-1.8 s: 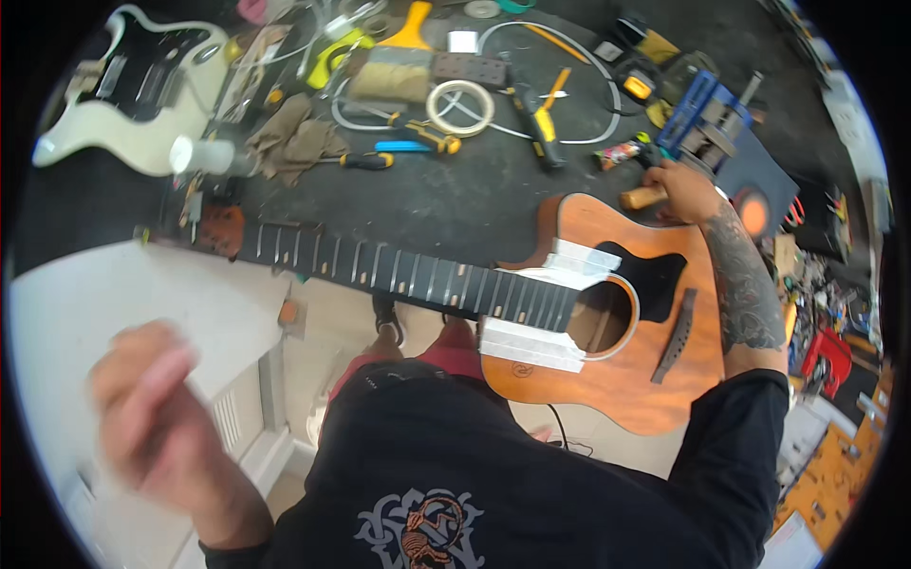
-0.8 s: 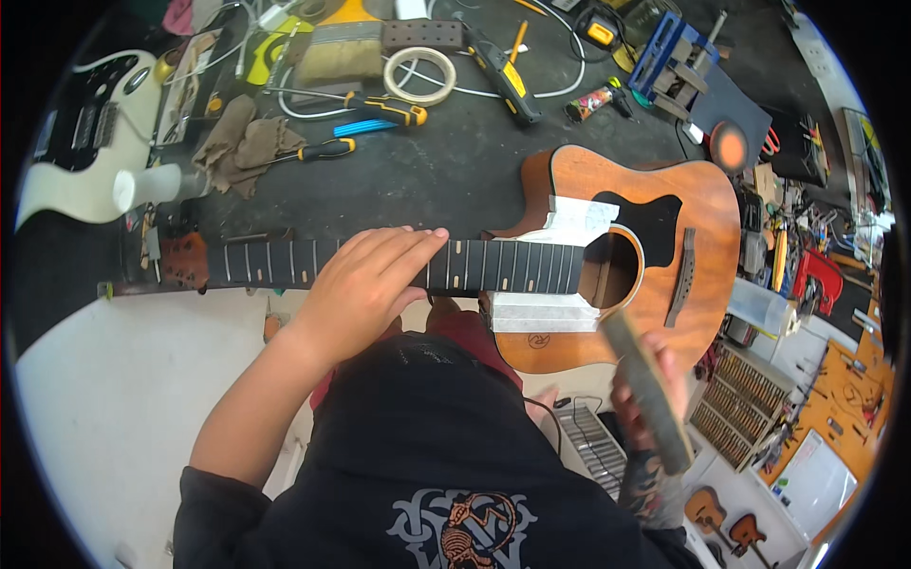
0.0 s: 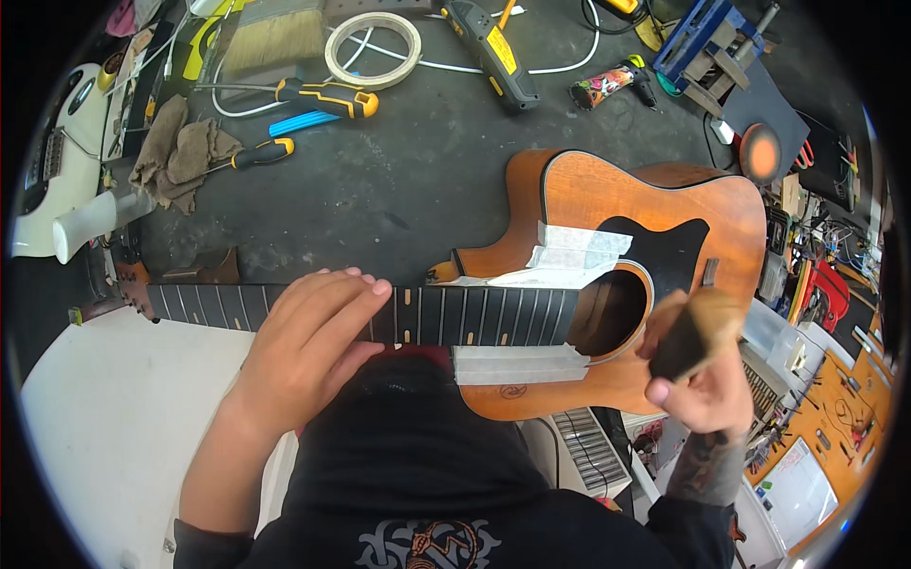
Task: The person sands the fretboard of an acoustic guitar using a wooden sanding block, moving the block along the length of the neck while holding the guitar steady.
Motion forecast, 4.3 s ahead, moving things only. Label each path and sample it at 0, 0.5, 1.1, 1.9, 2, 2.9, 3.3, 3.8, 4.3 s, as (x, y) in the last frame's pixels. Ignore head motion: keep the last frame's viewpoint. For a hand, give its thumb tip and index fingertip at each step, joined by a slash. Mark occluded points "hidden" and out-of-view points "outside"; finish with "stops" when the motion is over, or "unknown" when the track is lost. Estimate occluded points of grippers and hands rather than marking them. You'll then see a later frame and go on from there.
wooden sanding block: (696, 336) (519, 258) (505, 247) (493, 260) (495, 259) (458, 254) (490, 256) (453, 254) (380, 237)
brown acoustic guitar: (569, 317) (569, 317) (569, 317) (564, 294) stops
left hand: (371, 352)/(383, 287) (359, 354)/(331, 284) (248, 333)/(185, 330) (213, 286)/(225, 266) (222, 278)/(239, 257) (225, 275)/(239, 265) (224, 275)/(236, 265) (227, 276)/(240, 266) (224, 277)/(230, 262)
right hand: (639, 398)/(651, 309) (552, 304)/(534, 229) (528, 272)/(510, 219) (515, 269)/(474, 227) (518, 265)/(478, 224) (475, 264)/(440, 220) (517, 259)/(480, 223) (474, 260)/(441, 223) (377, 240)/(352, 202)

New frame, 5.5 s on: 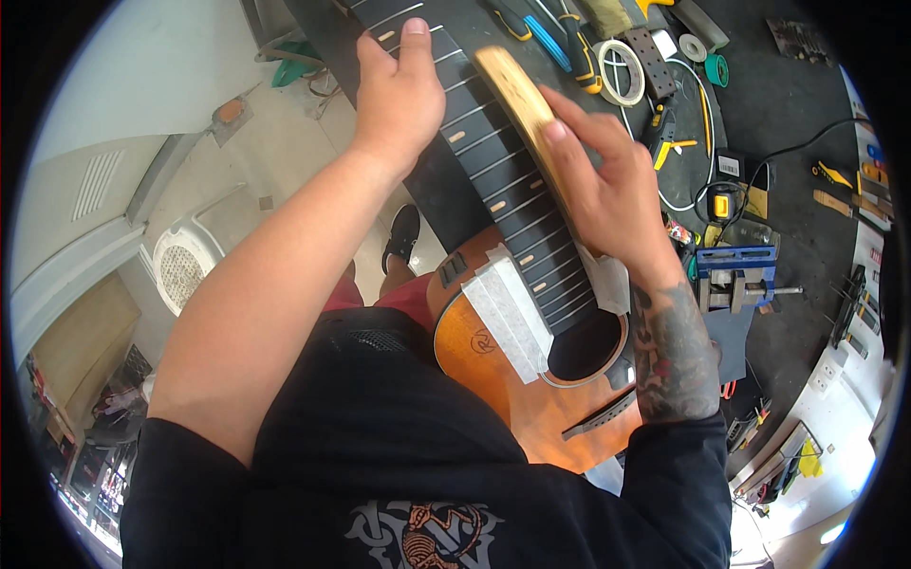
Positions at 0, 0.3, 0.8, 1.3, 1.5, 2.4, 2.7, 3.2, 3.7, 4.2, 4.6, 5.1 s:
wooden sanding block: (538, 128) (522, 99) (589, 240) (568, 188) (591, 249) (588, 241) (579, 222) (515, 62) (595, 237) (579, 215) (501, 72) (547, 118)
left hand: (409, 20)/(381, 28) (424, 23)/(402, 29) (403, 16)/(383, 22) (404, 21)/(389, 30) (402, 16)/(381, 25) (397, 19)/(382, 29) (405, 22)/(390, 32) (409, 24)/(396, 27) (404, 18)/(382, 26) (401, 18)/(378, 26) (420, 19)/(402, 24) (421, 23)/(407, 28)
right hand: (550, 131)/(545, 94) (537, 95)/(531, 65) (604, 251)/(603, 211) (582, 197)/(580, 160) (605, 260)/(606, 221) (602, 259)/(604, 218) (594, 241)/(595, 199) (518, 34)/(515, 23) (608, 258)/(610, 217) (593, 233)/(593, 193) (508, 59)/(505, 38) (565, 118)/(558, 87)

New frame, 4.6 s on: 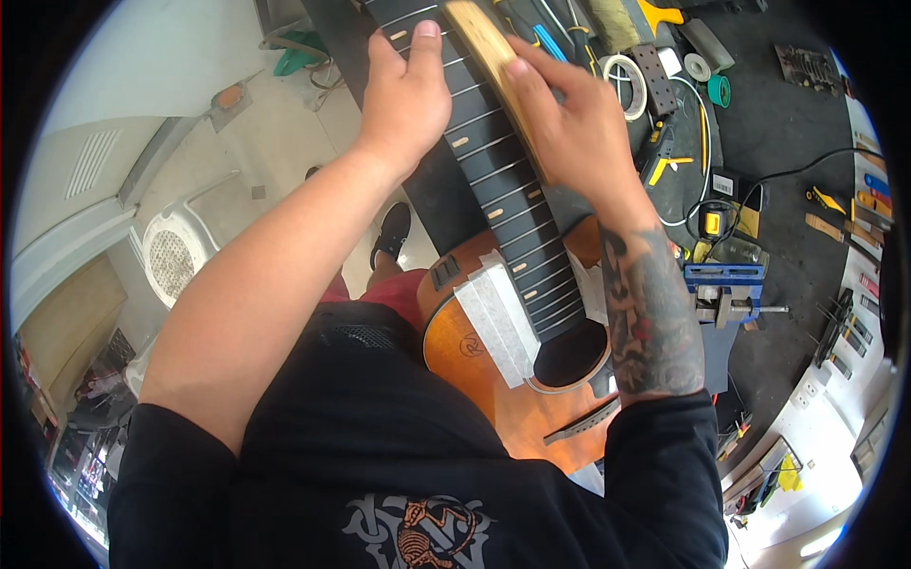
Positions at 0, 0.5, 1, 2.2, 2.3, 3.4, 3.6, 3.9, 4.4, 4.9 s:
wooden sanding block: (504, 78) (546, 126) (590, 255) (557, 186) (552, 182) (570, 221) (578, 251) (580, 250) (577, 241) (558, 193)
left hand: (427, 20)/(408, 23) (429, 23)/(413, 28) (404, 19)/(362, 32) (411, 15)/(398, 18) (410, 16)/(395, 19) (405, 18)/(378, 25) (410, 14)/(391, 23) unknown
right hand: (512, 66)/(510, 44) (563, 128)/(559, 96) (601, 274)/(605, 233) (573, 207)/(573, 175) (572, 204)/(573, 172) (585, 236)/(585, 201) (591, 269)/(594, 232) (592, 268)/(594, 232) (592, 260)/(593, 227) (578, 216)/(577, 184)

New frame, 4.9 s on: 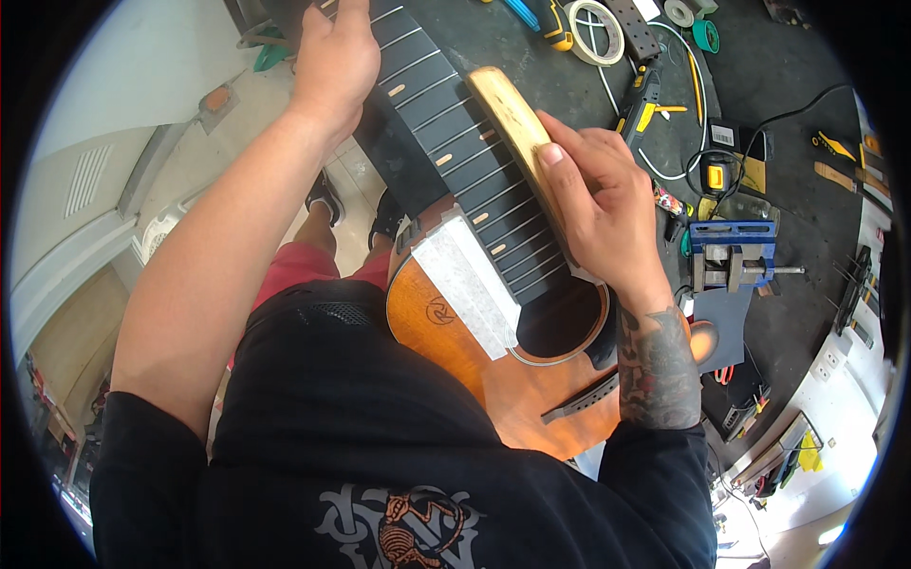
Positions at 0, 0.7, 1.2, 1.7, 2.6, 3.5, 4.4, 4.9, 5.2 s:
wooden sanding block: (525, 138) (528, 147) (523, 130) (546, 175) (574, 221) (577, 235) (576, 244) (560, 207) (573, 237)
brown acoustic guitar: (538, 286) (537, 287) (538, 288) (539, 287) (536, 287) (532, 272) (517, 271) stops
left hand: outside outside outside outside outside/(326, 4) outside/(328, 4) outside outside outside
right hand: (549, 161)/(547, 128) (553, 168)/(553, 139) (543, 148)/(540, 120) (559, 187)/(559, 152) (589, 244)/(593, 205) (574, 291)/(611, 215) (576, 301)/(605, 257) (564, 274)/(594, 223) (570, 293)/(603, 249)

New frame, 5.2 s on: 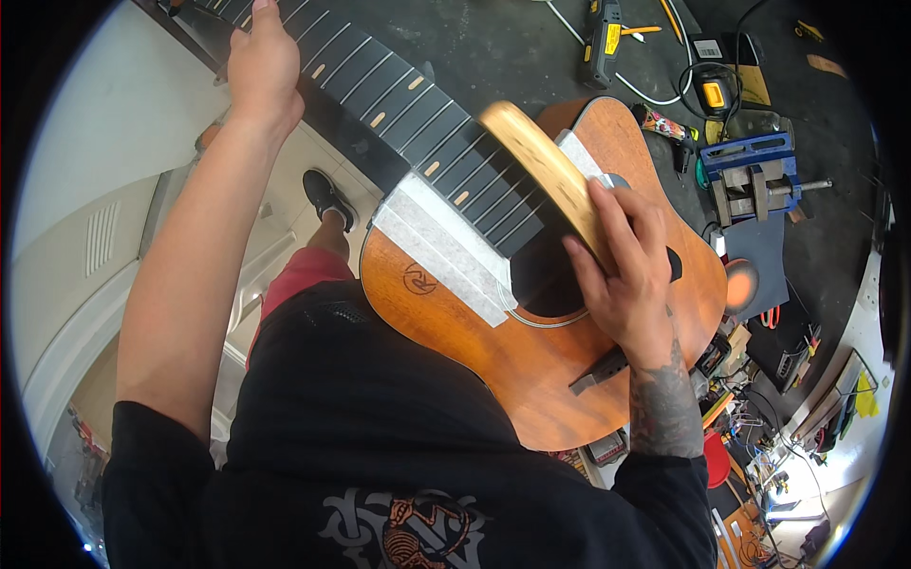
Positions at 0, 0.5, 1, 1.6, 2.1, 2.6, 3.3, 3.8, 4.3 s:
wooden sanding block: (555, 175) (552, 171) (558, 179) (512, 129) (493, 111) (478, 98) (698, 202) (681, 204) (560, 188)
brown acoustic guitar: (518, 236) (517, 236) (517, 237) (516, 237) (517, 237) (513, 237) (480, 284) (481, 289) (515, 259)
left hand: (267, 3)/(287, 5) (266, 2)/(288, 4) (264, 2)/(287, 4) (263, 3)/(283, 6) (264, 4)/(285, 6) (263, 2)/(277, 14) (237, 20)/(269, 23) (232, 18)/(263, 19) (257, 9)/(277, 20)
right hand: (571, 241)/(588, 178) (568, 237)/(585, 175) (573, 241)/(591, 181) (542, 201)/(553, 131) (534, 188)/(540, 116) (518, 176)/(529, 103) (681, 248)/(714, 223) (654, 259)/(702, 227) (580, 254)/(603, 189)

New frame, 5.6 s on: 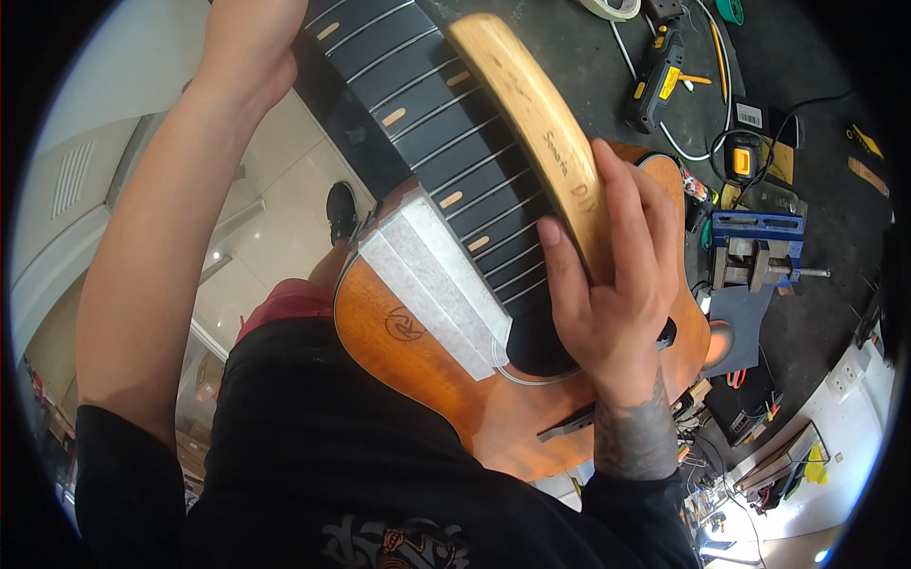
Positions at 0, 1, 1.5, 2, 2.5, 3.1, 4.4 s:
wooden sanding block: (545, 139) (583, 213) (584, 229) (591, 243) (588, 238) (737, 257) (721, 298)
brown acoustic guitar: (530, 287) (530, 291) (526, 290) (526, 289) (527, 293) (498, 310) (521, 298)
left hand: outside outside outside outside outside outside (459, 297)/(483, 220)
right hand: (558, 232)/(599, 152) (575, 286)/(620, 225) (576, 296)/(624, 234) (583, 306)/(626, 247) (577, 304)/(624, 244) (713, 301)/(742, 283) (718, 324)/(732, 310)

